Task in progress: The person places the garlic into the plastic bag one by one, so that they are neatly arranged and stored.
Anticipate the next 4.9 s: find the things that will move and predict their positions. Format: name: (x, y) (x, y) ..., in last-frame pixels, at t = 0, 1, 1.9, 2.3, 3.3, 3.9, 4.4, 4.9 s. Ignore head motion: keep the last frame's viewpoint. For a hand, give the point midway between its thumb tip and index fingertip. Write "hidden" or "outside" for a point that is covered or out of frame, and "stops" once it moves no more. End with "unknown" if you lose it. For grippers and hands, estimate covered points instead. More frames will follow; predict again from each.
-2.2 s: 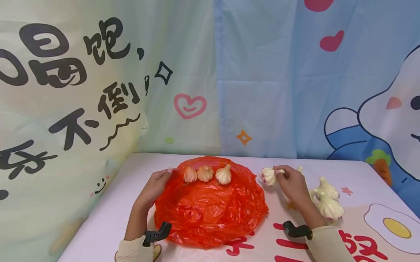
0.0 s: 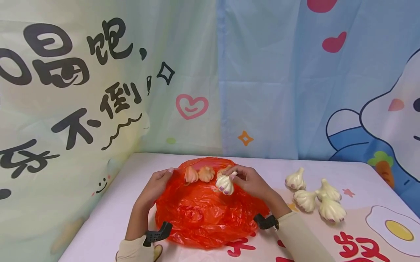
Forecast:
white garlic bulb: (225, 184) (205, 191) (193, 192) (191, 193) stops
right hand: (231, 175) (211, 181) (198, 183) (198, 184) (197, 186) (197, 184) (203, 185) (217, 196)

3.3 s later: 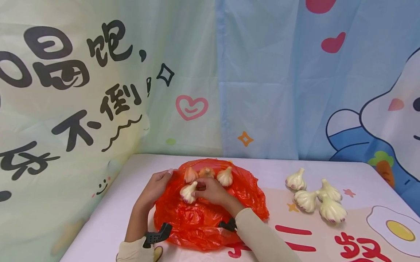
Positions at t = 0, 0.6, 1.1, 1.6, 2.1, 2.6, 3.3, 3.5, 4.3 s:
right hand: (197, 187) (197, 185) (203, 186) (217, 197) (243, 206) (264, 210) (316, 199) (330, 197) (332, 201)

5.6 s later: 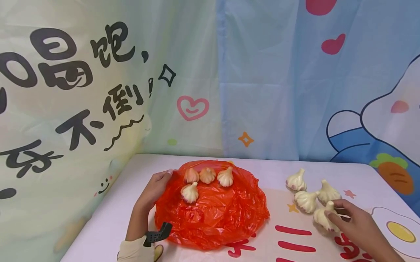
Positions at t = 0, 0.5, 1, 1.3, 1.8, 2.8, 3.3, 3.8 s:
white garlic bulb: (325, 218) (310, 211) (293, 206) (283, 200) (265, 193) (233, 188) (223, 187) (213, 187)
right hand: (326, 205) (313, 199) (294, 194) (285, 188) (269, 184) (238, 179) (227, 178) (218, 178)

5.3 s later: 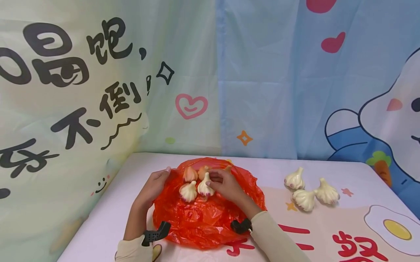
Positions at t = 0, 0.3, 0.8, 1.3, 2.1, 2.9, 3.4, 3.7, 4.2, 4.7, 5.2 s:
white garlic bulb: (304, 199) (304, 199) (304, 199) (304, 199) (304, 199) (304, 199) (303, 200) (302, 201) (296, 198) (290, 194) (275, 189)
right hand: (212, 175) (214, 174) (223, 179) (244, 181) (309, 179) (316, 185) (309, 190) (309, 192) (304, 189) (296, 183) (282, 179)

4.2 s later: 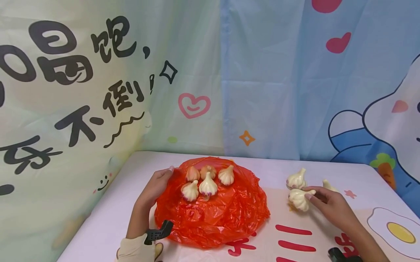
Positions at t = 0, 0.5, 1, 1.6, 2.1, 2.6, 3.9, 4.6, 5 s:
white garlic bulb: (299, 199) (293, 195) (278, 190) (265, 186) (245, 185) (236, 187) (228, 190) stops
right hand: (306, 190) (298, 184) (284, 180) (272, 176) (251, 176) (241, 177) (233, 180) (243, 179) (252, 182)

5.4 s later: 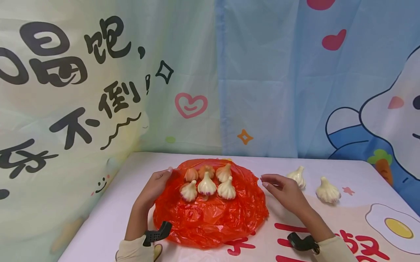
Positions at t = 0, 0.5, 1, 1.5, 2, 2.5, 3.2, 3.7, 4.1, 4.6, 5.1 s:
white garlic bulb: (297, 178) (297, 178) (297, 178) (297, 178) (287, 182) (283, 180) (262, 177) (244, 181) (226, 188) (211, 193) (201, 200)
right hand: (266, 179) (292, 168) (301, 166) (301, 166) (296, 169) (292, 167) (275, 164) (256, 170) (233, 176) (216, 182) (205, 190)

